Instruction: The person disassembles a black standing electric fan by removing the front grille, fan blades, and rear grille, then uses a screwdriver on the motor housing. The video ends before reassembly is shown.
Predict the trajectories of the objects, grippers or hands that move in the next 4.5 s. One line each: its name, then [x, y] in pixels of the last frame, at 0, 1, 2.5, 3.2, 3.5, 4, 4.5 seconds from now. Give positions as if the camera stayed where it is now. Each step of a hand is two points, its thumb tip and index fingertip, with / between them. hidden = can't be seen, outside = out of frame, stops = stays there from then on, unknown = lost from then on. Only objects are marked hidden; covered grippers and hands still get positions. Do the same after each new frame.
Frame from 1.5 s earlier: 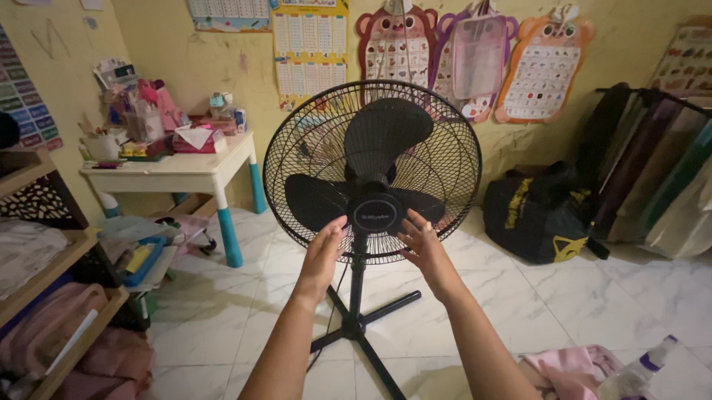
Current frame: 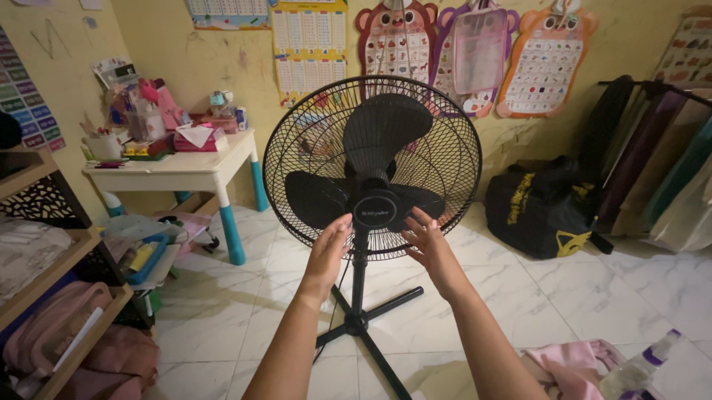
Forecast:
left hand: [342, 226]/[350, 216] [341, 228]/[349, 218] [345, 282]/[349, 272] [361, 312]/[360, 303] [364, 326]/[360, 321] [354, 322]/[353, 315] [334, 270]/[332, 266]

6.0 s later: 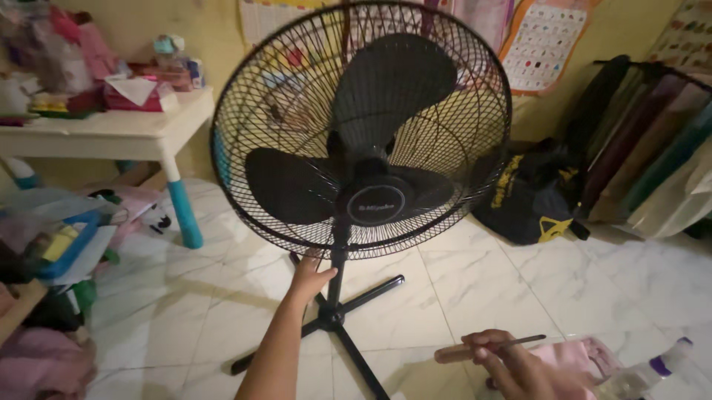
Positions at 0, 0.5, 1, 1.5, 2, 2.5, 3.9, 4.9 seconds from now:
black standing electric fan: [367, 183] [363, 199] [381, 208] [392, 212] [398, 209] stops
screwdriver with brownish handle: [487, 347] [509, 353] [505, 364] [498, 343] [524, 366] [549, 375] [319, 318] hidden
left hand: [337, 268]/[324, 240] [342, 235]/[350, 228] [364, 250]/[363, 242] [359, 268]/[362, 258] [373, 275]/[372, 268] [371, 268]/[378, 264] [332, 320]/[332, 313] [328, 306]/[329, 304]
right hand: [490, 353]/[466, 339] [506, 355]/[504, 345] [493, 372]/[494, 360] [486, 349]/[481, 333] [514, 376]/[508, 356] [539, 384]/[530, 363] [344, 301]/[338, 300] [360, 290]/[356, 290]

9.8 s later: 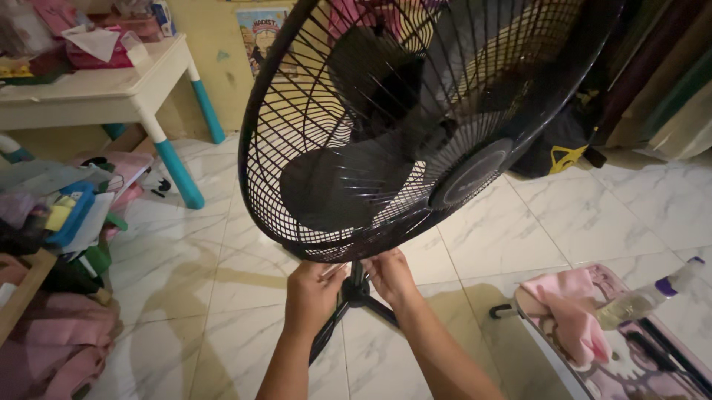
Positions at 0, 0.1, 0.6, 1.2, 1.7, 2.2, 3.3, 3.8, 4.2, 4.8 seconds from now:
black standing electric fan: [414, 150] [413, 149] [409, 148] [408, 149] [406, 150] [410, 153] [404, 152] [403, 154] [397, 154] [388, 157]
left hand: [342, 270]/[339, 259] [340, 265]/[338, 264] [350, 274]/[353, 259] [348, 270]/[347, 257] [342, 269]/[338, 265] [340, 268]/[335, 266] [328, 264]/[330, 260] [318, 260]/[326, 265] [313, 250]/[318, 258] [305, 254]/[310, 263]
right hand: [371, 247]/[369, 239] [373, 251]/[372, 239] [376, 242]/[372, 237] [378, 241]/[369, 240] [374, 242]/[367, 236] [375, 245]/[373, 235] [374, 246]/[374, 236] [392, 236]/[386, 228] stops

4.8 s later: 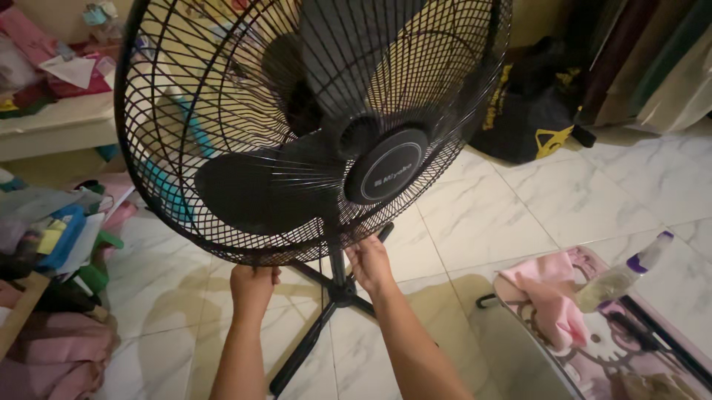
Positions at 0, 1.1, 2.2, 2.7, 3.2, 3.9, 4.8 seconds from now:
right hand: [357, 230]/[353, 226] [357, 234]/[354, 229] [356, 232]/[354, 229] [356, 232]/[353, 226] [356, 233]/[355, 227] [355, 234]/[356, 227] [387, 222]/[366, 212]

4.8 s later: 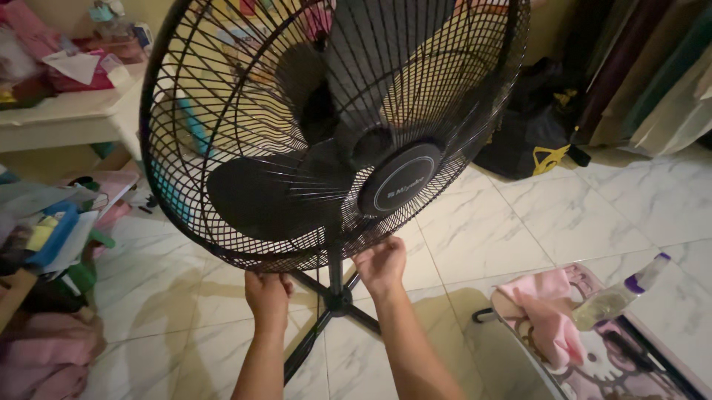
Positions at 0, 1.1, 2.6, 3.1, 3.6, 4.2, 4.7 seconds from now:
black standing electric fan: [358, 164] [359, 164] [356, 164] [356, 162] [366, 160] [347, 156] [329, 157]
screwdriver with brownish handle: hidden hidden [285, 277] [291, 275] [260, 286] [211, 247] [191, 241]
left hand: [272, 266]/[272, 265] [279, 261]/[284, 264] [293, 256]/[293, 252] [309, 265]/[292, 263] [238, 268]/[241, 262] [261, 237]/[187, 197] [231, 220]/[188, 186]
right hand: [391, 232]/[371, 221] [425, 218]/[370, 202] [423, 217]/[376, 204] [422, 217]/[377, 205] [429, 216]/[393, 198] [416, 202]/[399, 190] [452, 187]/[433, 167]

